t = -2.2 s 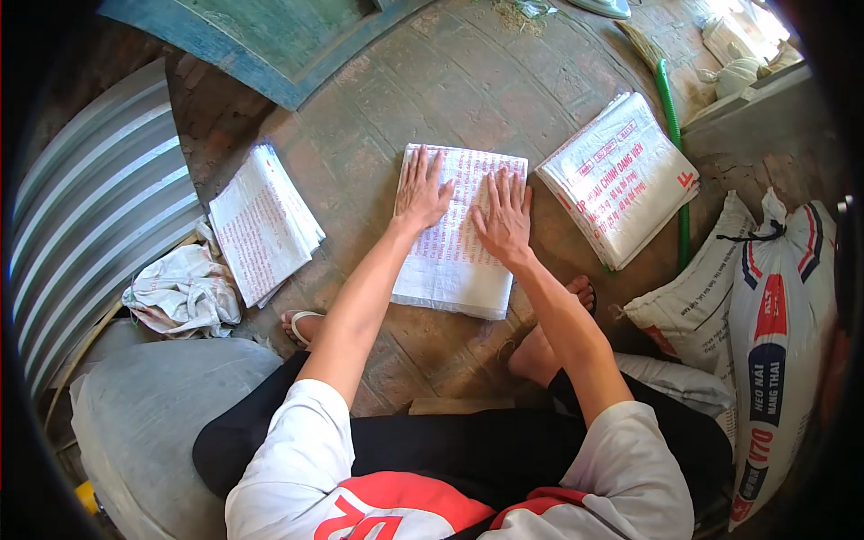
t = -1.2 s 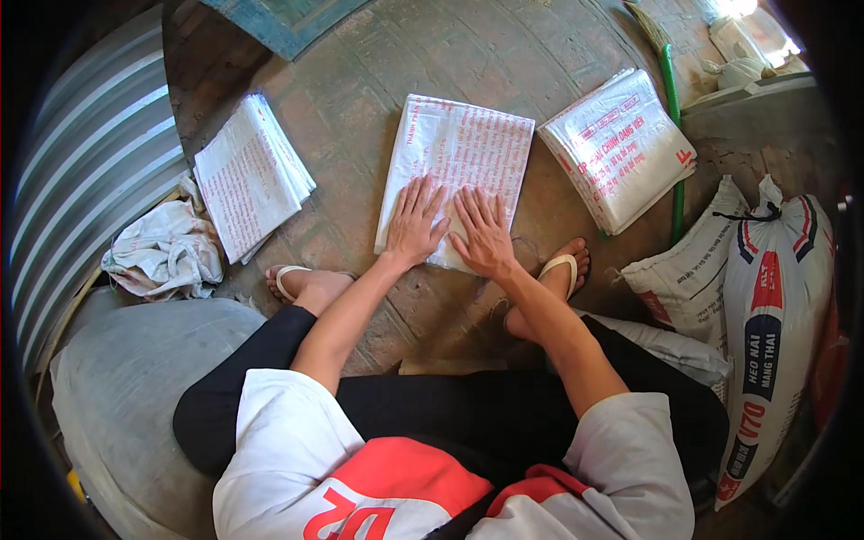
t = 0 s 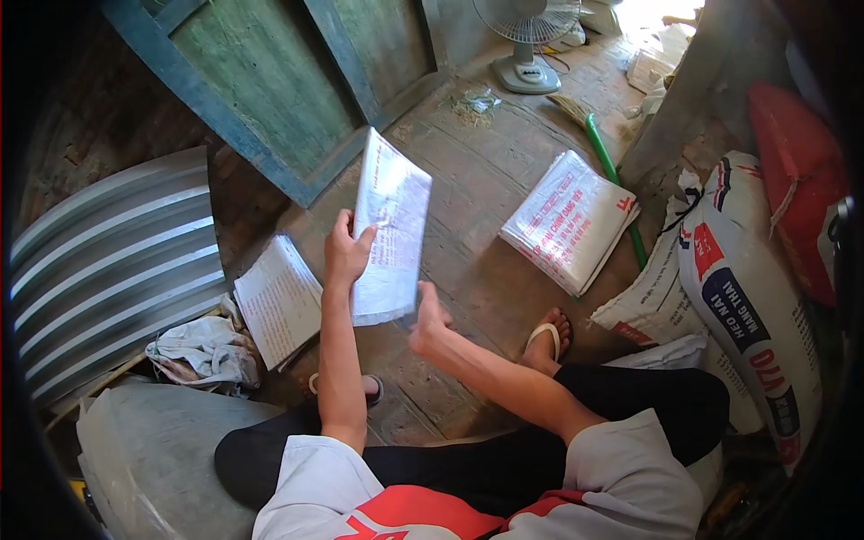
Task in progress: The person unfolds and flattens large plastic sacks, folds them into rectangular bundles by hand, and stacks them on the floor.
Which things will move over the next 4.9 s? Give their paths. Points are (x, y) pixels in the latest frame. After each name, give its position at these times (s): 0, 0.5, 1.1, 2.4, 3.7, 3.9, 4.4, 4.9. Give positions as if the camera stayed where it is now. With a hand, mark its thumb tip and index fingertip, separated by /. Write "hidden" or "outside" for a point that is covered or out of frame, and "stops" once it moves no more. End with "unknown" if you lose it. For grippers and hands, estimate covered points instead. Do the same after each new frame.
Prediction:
folded white woven sack with red text: (391, 229) (401, 165) (565, 218) hidden (570, 217) (566, 221) (569, 222) (575, 222)
left hand: (375, 228)/(363, 221) (353, 196)/(346, 181) (416, 211)/(424, 198) (338, 307)/(259, 152) (97, 483)/(79, 454) (178, 276)/(186, 273) (393, 233)/(393, 231) (403, 243)/(401, 242)
right hand: (421, 278)/(428, 302) (467, 210)/(448, 201) (573, 244)/(566, 235) unknown

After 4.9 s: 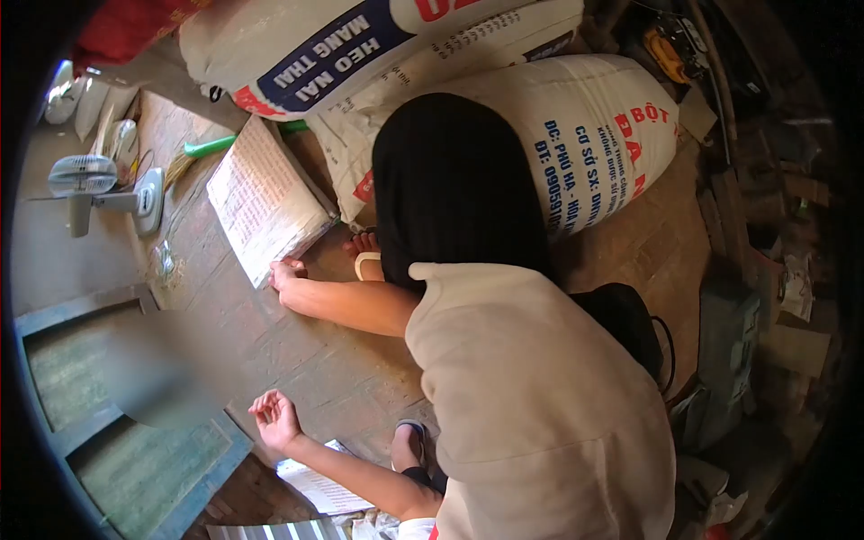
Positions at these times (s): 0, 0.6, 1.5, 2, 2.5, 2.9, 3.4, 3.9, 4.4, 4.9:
white woven sack printed 551GPF: (321, 483) (323, 499) (210, 481) (184, 393) (202, 398) (225, 430) (235, 433) (258, 396) (277, 405) (289, 442)
left hand: (252, 408)/(250, 414) (333, 459)/(341, 454) (229, 461)/(229, 463) (223, 399)/(212, 401) (235, 421)/(234, 418) (270, 497)/(266, 490) (225, 435)/(227, 423) (252, 433)/(259, 420) (269, 490)/(266, 488) (240, 453)/(247, 434)
right hand: (274, 261)/(280, 259) (274, 326)/(278, 325) (254, 375)/(286, 392) (207, 343)/(203, 334) (220, 364)/(217, 354) (212, 338)/(207, 332) (306, 418)/(306, 423) (224, 282)/(247, 295) (250, 287)/(245, 285) (280, 371)/(254, 376)

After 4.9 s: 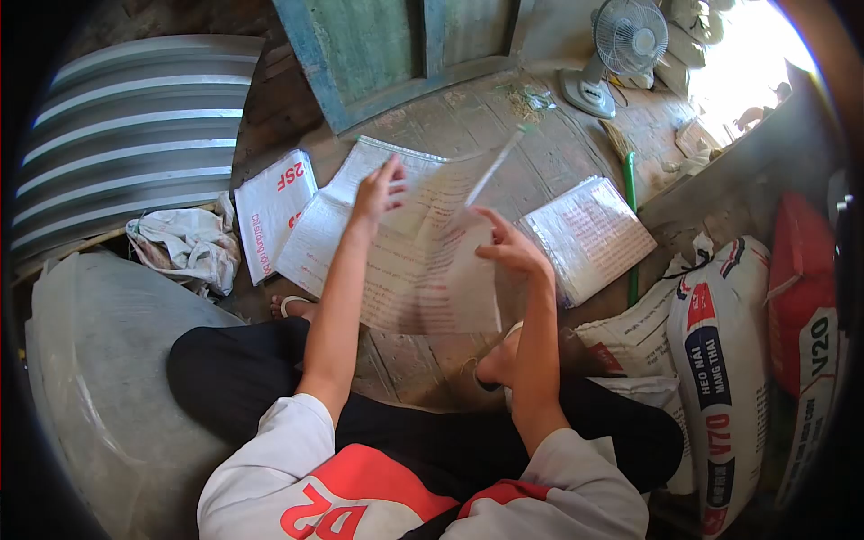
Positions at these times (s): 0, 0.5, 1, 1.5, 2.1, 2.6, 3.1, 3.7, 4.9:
white woven sack printed 551GPF: (412, 243) (402, 252) (429, 266) (400, 249) (434, 233) (426, 230) (436, 208) (418, 245) (399, 209)
left hand: (388, 158)/(396, 168) (429, 176)/(428, 174) (424, 179)/(437, 172) (176, 164)/(182, 145) (145, 253)/(156, 245) (123, 305)/(126, 302) (251, 133)/(248, 146) (288, 280)/(260, 296) (199, 160)/(207, 155)
right hand: (481, 252)/(473, 213) (445, 254)/(455, 265) (494, 229)/(511, 236) (594, 177)/(587, 181) (690, 227)/(690, 230) (709, 236)/(709, 236) (626, 152)/(632, 154) (580, 226)/(607, 234) (630, 221)/(621, 218)

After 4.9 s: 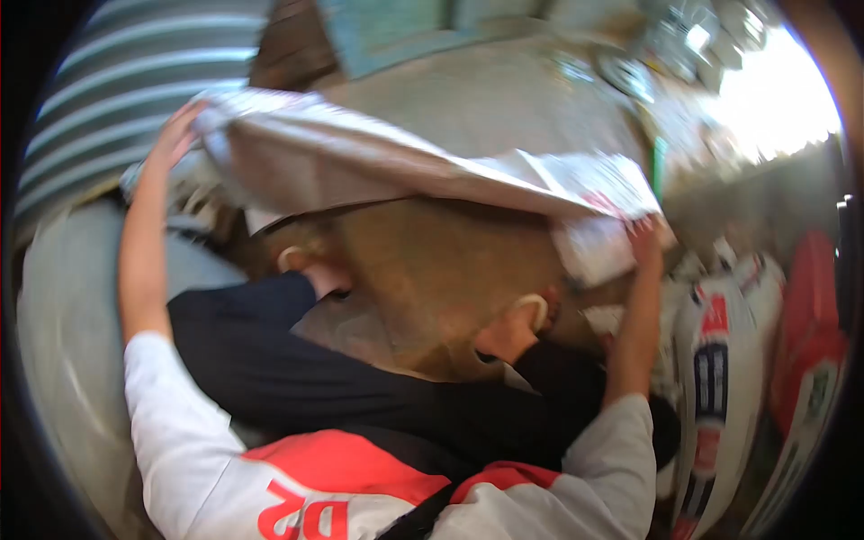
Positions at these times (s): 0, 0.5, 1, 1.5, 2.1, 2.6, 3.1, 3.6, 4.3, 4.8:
white woven sack printed 551GPF: (419, 165) (448, 175) (448, 77) (392, 82) (459, 93) (500, 114) (476, 81) (470, 186) (458, 143) (496, 130)
left hand: (200, 103)/(209, 98) (185, 98)/(190, 96) (152, 103)/(155, 98) (153, 83)/(156, 73) (166, 90)/(170, 75) (187, 107)/(188, 102) (157, 86)/(160, 81) (249, 7)/outside outside (475, 37)/(484, 22)
right hand: (655, 213)/(645, 207) (652, 194)/(646, 197) (755, 147)/(744, 137) (759, 155)/(743, 143) (750, 159)/(744, 157) (758, 164)/(754, 158) (800, 160)/(797, 144) (740, 56)/(726, 41) (535, 8)/outside (520, 34)/outside

